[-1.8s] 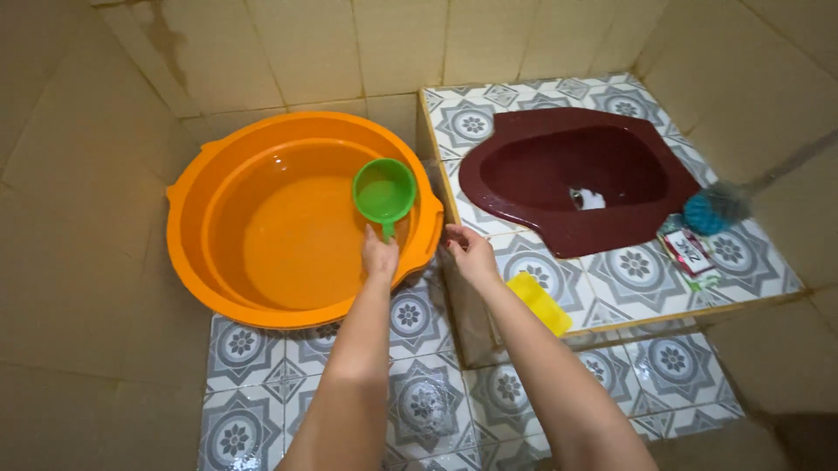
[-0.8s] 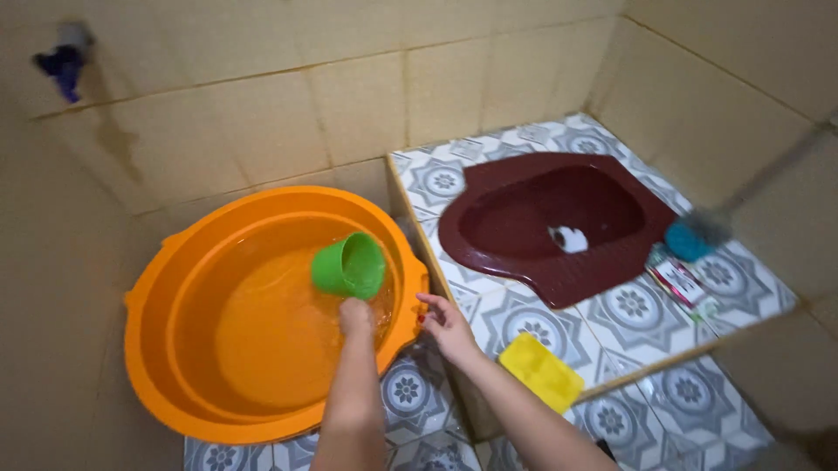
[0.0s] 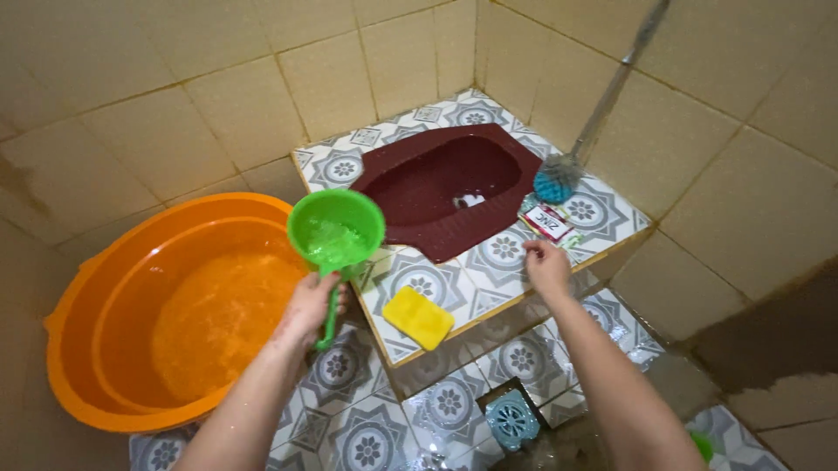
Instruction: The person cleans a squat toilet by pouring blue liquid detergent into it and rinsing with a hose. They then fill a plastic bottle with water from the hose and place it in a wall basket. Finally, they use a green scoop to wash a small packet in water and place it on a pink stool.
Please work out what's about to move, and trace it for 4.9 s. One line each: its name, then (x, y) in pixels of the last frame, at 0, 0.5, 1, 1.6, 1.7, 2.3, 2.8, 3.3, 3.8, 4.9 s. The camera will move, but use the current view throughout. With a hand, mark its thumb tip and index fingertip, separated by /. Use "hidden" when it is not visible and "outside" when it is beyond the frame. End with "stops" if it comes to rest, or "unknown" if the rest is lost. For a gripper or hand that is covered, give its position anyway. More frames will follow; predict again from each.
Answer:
green plastic scoop: (335, 235) (551, 290) (584, 367) (581, 371) (580, 370) (583, 373) (583, 373) (583, 373) (566, 390) (580, 379)
red and white ZINC sachet: (549, 222) (549, 222) (549, 222) (544, 244) (549, 243) (555, 361) (580, 375) hidden hidden hidden
green and white sachet: (567, 239) (567, 239) (567, 239) (567, 239) (567, 239) (567, 239) (587, 291) (563, 367) (567, 384) (563, 378)
left hand: (341, 274)/(338, 279) (534, 341)/(535, 339) (580, 404)/(578, 404) (564, 402)/(558, 402) (555, 399)/(551, 401) (547, 345)/(547, 332) (583, 336)/(593, 319) (552, 387)/(515, 355) (544, 414)/(523, 419) (567, 408)/(554, 403)
right hand: (531, 253)/(522, 246) (566, 229)/(565, 220) (540, 234)/(552, 221) (538, 258)/(553, 242) (548, 255)/(559, 242) (559, 363)/(563, 354) (597, 312)/(598, 306) (560, 383)/(555, 381) (585, 379)/(576, 372) (571, 412)/(570, 411)

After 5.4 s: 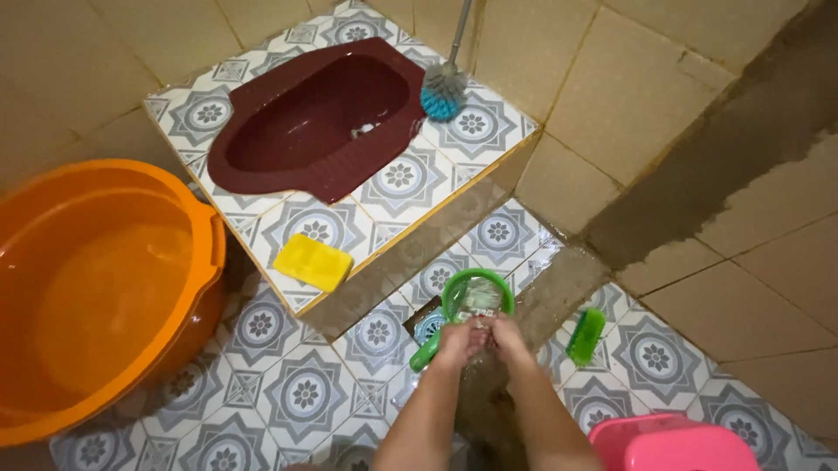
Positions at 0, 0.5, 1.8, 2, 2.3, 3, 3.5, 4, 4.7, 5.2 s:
green and white sachet: (479, 301) (471, 310) (477, 308) (473, 317) (470, 322) hidden hidden (478, 329) hidden hidden
left hand: (480, 315)/(479, 323) (463, 320)/(464, 331) (466, 332)/(465, 343) (462, 327)/(459, 340) (468, 322)/(461, 330) (479, 350)/(464, 357) (482, 344)/(465, 341) (456, 308)/(449, 291) (483, 314)/(474, 313) (487, 325)/(485, 321)
right hand: (478, 321)/(479, 328) (480, 305)/(486, 314) (478, 302)/(482, 313) (482, 313)/(486, 314) (482, 313)/(487, 315) (481, 325)/(481, 331) (481, 323)/(483, 331) (489, 318)/(481, 315) (481, 308)/(483, 304) (484, 316)/(480, 318)

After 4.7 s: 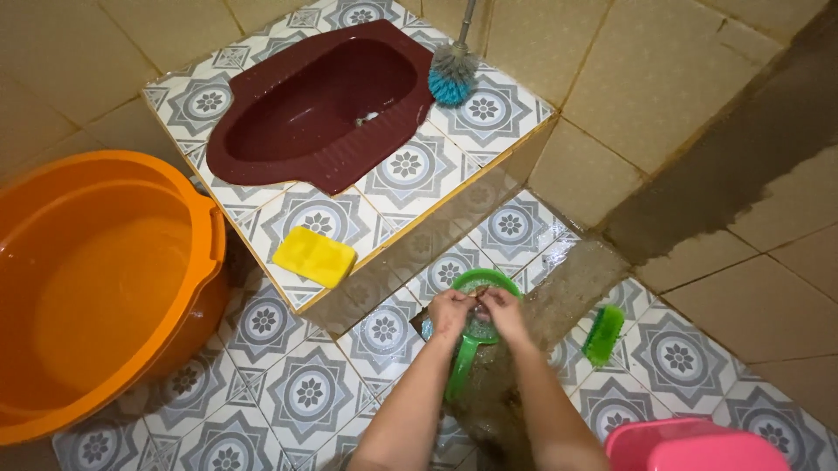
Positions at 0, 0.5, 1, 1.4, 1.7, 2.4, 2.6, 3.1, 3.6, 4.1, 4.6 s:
left hand: (482, 301)/(473, 300) (485, 311)/(483, 307) (473, 307)/(473, 311) (476, 319)/(480, 320) (469, 303)/(472, 306) (477, 310)/(477, 310) (471, 301)/(469, 311) (473, 307)/(476, 305) (472, 301)/(474, 310) (469, 304)/(474, 305) (475, 305)/(468, 298)
right hand: (478, 294)/(481, 291) (481, 301)/(478, 304) (478, 311)/(475, 308) (475, 311)/(476, 313) (471, 306)/(474, 305) (478, 312)/(478, 310) (473, 306)/(472, 293) (471, 311)/(470, 297) (475, 310)/(475, 293) (471, 313)/(473, 300) (471, 319)/(472, 302)

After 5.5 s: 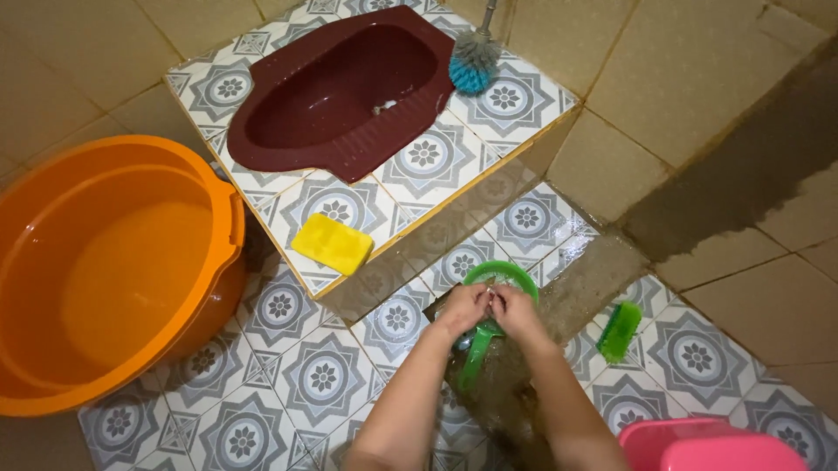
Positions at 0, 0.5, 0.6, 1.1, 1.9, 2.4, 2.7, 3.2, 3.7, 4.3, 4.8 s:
red and white ZINC sachet: (491, 293) (499, 289) (495, 289) (502, 276) (504, 283) (499, 287) (496, 289) (491, 293) (478, 300) (496, 301) (490, 305)
left hand: (490, 293)/(490, 302) (497, 290)/(491, 299) (493, 290)/(488, 292) (500, 286)/(499, 291) (496, 291)/(490, 299) (483, 307)/(484, 306) (478, 308)/(479, 302) (490, 290)/(485, 278) (487, 307)/(480, 290) (493, 296)/(493, 295) (481, 302)/(479, 297)
right hand: (489, 302)/(488, 298) (500, 292)/(503, 296) (496, 299)/(498, 302) (508, 283)/(511, 289) (515, 279)/(514, 285) (483, 311)/(484, 314) (494, 310)/(494, 315) (488, 298)/(490, 299) (491, 313)/(490, 313) (493, 292)/(490, 289) (488, 307)/(487, 306)

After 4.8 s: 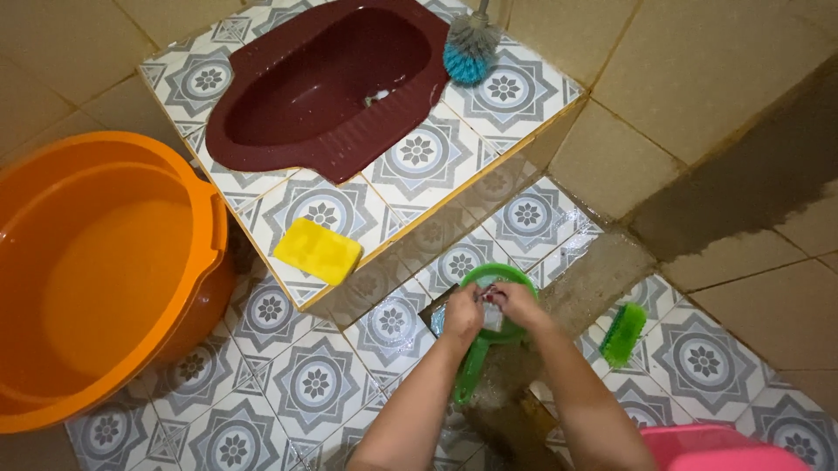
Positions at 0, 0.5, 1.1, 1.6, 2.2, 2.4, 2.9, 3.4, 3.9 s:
red and white ZINC sachet: (491, 302) (502, 284) (494, 302) (491, 304) (487, 306) (497, 309) (534, 322) (669, 267) hidden
left hand: (482, 299)/(481, 294) (493, 302)/(489, 296) (508, 307)/(499, 321) (489, 318)/(485, 325) (476, 317)/(476, 312) (479, 315)/(477, 310) (491, 314)/(488, 307) (531, 315)/(522, 310) unknown
right hand: (490, 304)/(488, 303) (510, 280)/(506, 274) (482, 308)/(490, 304) (484, 291)/(488, 304) (486, 304)/(488, 295) (500, 295)/(496, 303) (536, 311)/(529, 302) (695, 268)/(689, 265) unknown

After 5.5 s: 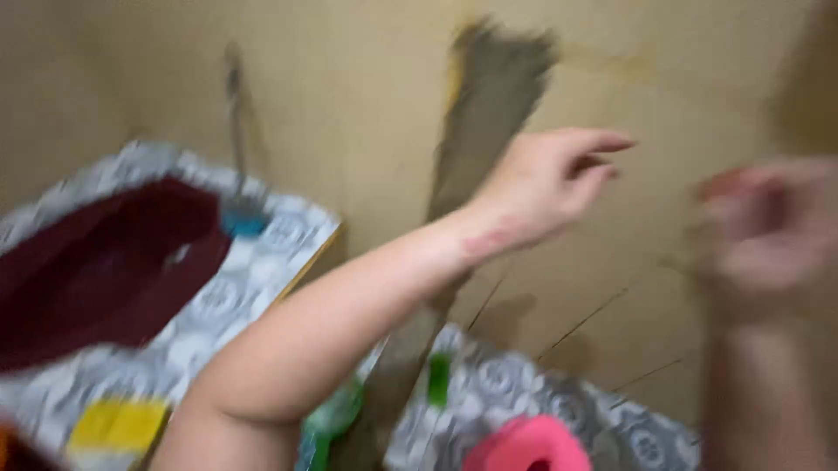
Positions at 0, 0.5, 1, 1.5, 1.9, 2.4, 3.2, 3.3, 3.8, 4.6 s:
green and white sachet: hidden hidden (329, 384) (332, 380) (317, 357) (341, 359) (336, 383) (336, 385) (330, 388) (338, 390)
left hand: (603, 171)/(627, 143) (309, 392)/(312, 389) (330, 392)/(322, 385) (308, 382)/(305, 377) (319, 367)/(315, 364) (306, 379)/(304, 371) (331, 386)/(335, 394) (334, 386)/(334, 396) (335, 383)/(340, 399) (341, 399)/(337, 405)

